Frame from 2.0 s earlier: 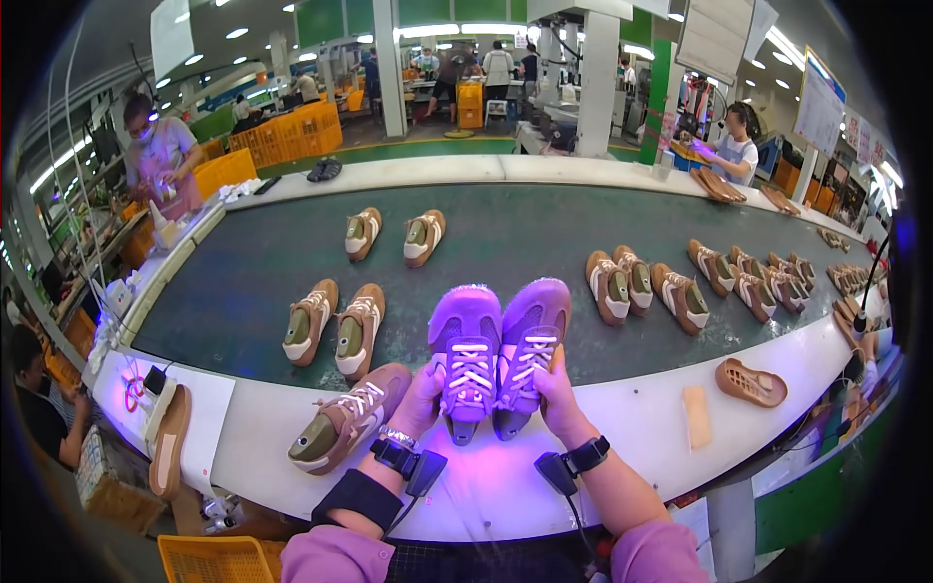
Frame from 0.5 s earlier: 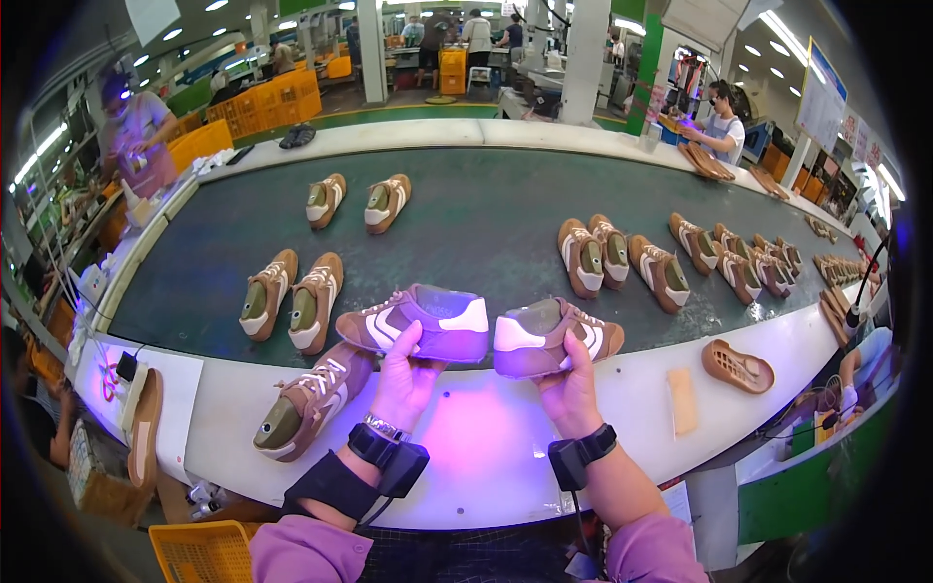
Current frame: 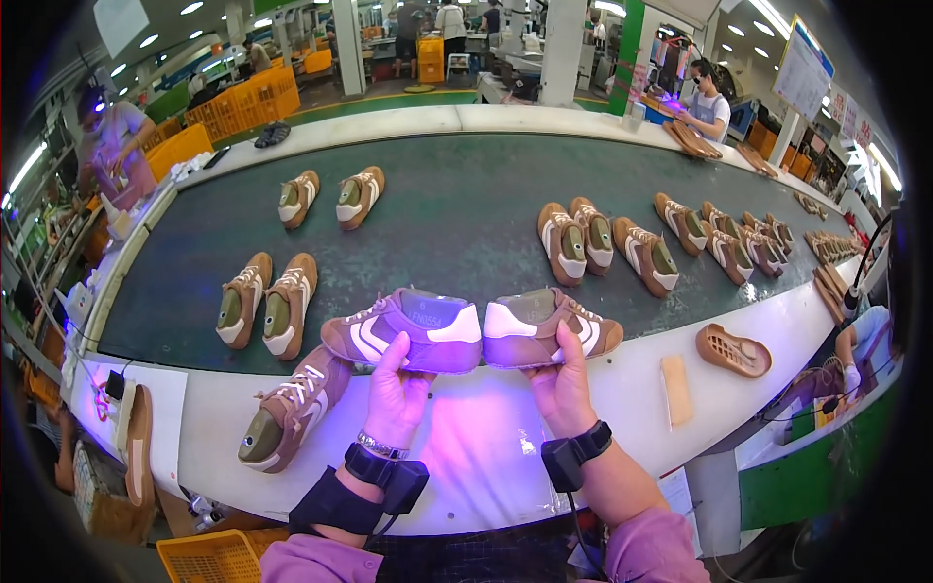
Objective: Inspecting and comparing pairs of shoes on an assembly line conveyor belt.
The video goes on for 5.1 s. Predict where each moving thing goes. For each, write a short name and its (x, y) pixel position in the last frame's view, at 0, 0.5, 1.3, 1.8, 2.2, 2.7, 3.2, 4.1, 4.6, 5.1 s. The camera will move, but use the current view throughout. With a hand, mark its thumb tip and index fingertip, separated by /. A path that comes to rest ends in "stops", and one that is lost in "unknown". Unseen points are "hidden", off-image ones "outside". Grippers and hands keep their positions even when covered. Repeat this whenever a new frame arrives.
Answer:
brown sneaker with white laces and green last: (404, 332) (404, 334) (399, 338) (391, 291) (388, 289) (380, 285) (383, 281) (378, 288) stops
brown sneaker with white laces and green last: (550, 331) (553, 331) (562, 332) (507, 322) (444, 287) (418, 229) (409, 184) stops
brown sneaker with white laces and green last: (561, 242) (561, 242) (561, 242) (561, 242) (561, 242) (561, 242) (561, 242) (491, 384) (472, 393) (474, 385)
brown sneaker with white laces and green last: (592, 235) (592, 235) (592, 235) (592, 235) (592, 235) (592, 235) (592, 235) (592, 235) (579, 235) (577, 314)
left hand: (402, 335)/(406, 320) (407, 336)/(407, 320) (410, 340)/(409, 322) (378, 304)/(380, 296) (405, 322)/(375, 307) (408, 330)/(379, 310) (403, 328)/(372, 307) (459, 351)/(457, 313) (477, 368)/(482, 353) (469, 351)/(459, 319)
right hand: (565, 324)/(546, 314) (567, 327)/(548, 315) (564, 330)/(552, 315) (540, 303)/(498, 307) (450, 284)/(487, 268) (428, 258)/(439, 241) (476, 241)/(487, 220) (529, 346)/(518, 339) (573, 245)/(591, 240) (596, 324)/(590, 321)

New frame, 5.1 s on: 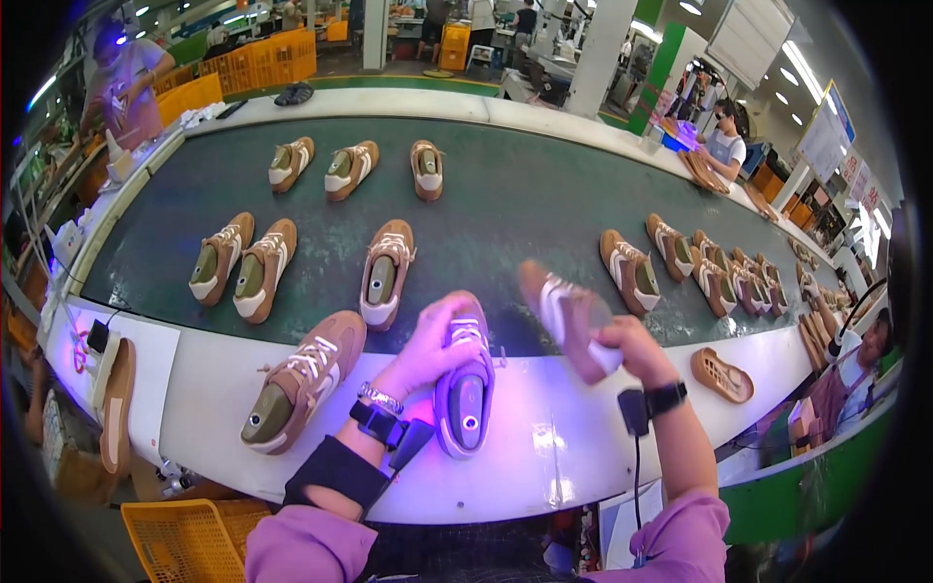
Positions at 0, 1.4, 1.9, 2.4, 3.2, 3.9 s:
brown sneaker with white laces and green last: (464, 375) (446, 384) (457, 360) (445, 346) (427, 315) (432, 316)
brown sneaker with white laces and green last: (570, 321) (546, 397) (537, 356) (580, 341) (608, 335) (611, 335)
left hand: (468, 342)/(460, 309) (443, 355)/(426, 300) (440, 330)/(471, 331) (427, 318)/(460, 310) (410, 312)/(424, 301) (417, 309)/(428, 301)
right hand: (588, 333)/(582, 329) (591, 364)/(529, 335) (551, 336)/(517, 335) (571, 328)/(540, 311) (597, 333)/(577, 316) (595, 336)/(577, 319)

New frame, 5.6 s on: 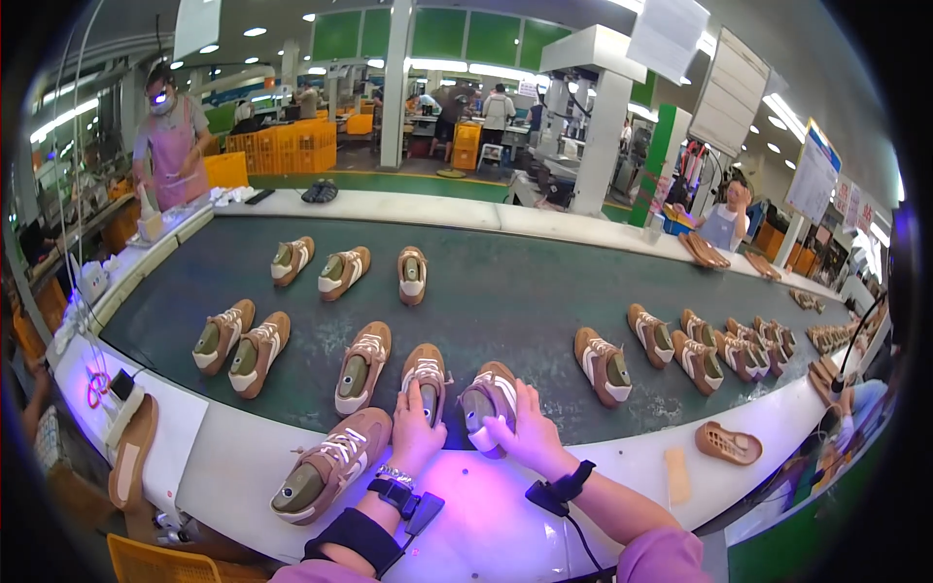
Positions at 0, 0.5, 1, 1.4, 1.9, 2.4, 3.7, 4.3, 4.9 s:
brown sneaker with white laces and green last: (423, 382) (417, 377) (420, 376) (422, 371) (429, 379) (417, 381) (455, 372) stops
brown sneaker with white laces and green last: (488, 407) (480, 364) (468, 283) stops
brown sneaker with white laces and green last: (602, 364) (602, 364) (602, 364) (590, 351) (599, 381) (510, 433) (510, 484) (499, 485) (477, 450)
left hand: (439, 424)/(409, 380) (443, 421)/(415, 381) (444, 423)/(418, 384) (439, 416)/(412, 376) (444, 416)/(416, 377) (457, 416)/(432, 382) (460, 386)/(451, 366) (424, 504)/(406, 449) (466, 528)/(459, 445)
right hand: (485, 425)/(520, 385) (483, 401)/(505, 361) (462, 307)/(464, 300) (582, 352)/(598, 337) (597, 382)/(609, 370) (546, 462)/(553, 431) (533, 525)/(549, 498) (497, 534)/(523, 481) unknown

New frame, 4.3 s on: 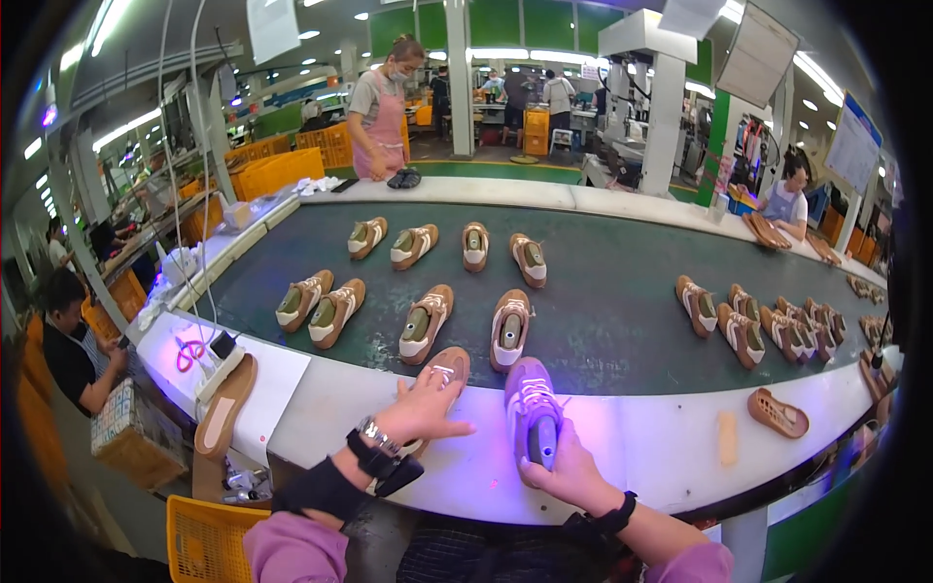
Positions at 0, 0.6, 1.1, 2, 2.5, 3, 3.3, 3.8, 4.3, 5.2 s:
brown sneaker with white laces and green last: (534, 415) (502, 389) stops
left hand: (470, 432)/(460, 385) (477, 382)/(479, 323) (562, 436)/(573, 410) (561, 439)/(565, 419) (566, 440)/(569, 419) unknown
right hand: (527, 462)/(557, 419) (679, 532)/(546, 554) (783, 458)/(798, 437) (732, 456)/(655, 495) (753, 432)/(671, 499) (757, 457)/(681, 494) (783, 441)/(717, 464) (782, 425)/(728, 459) (784, 449)/(734, 464) (780, 458)/(757, 453)

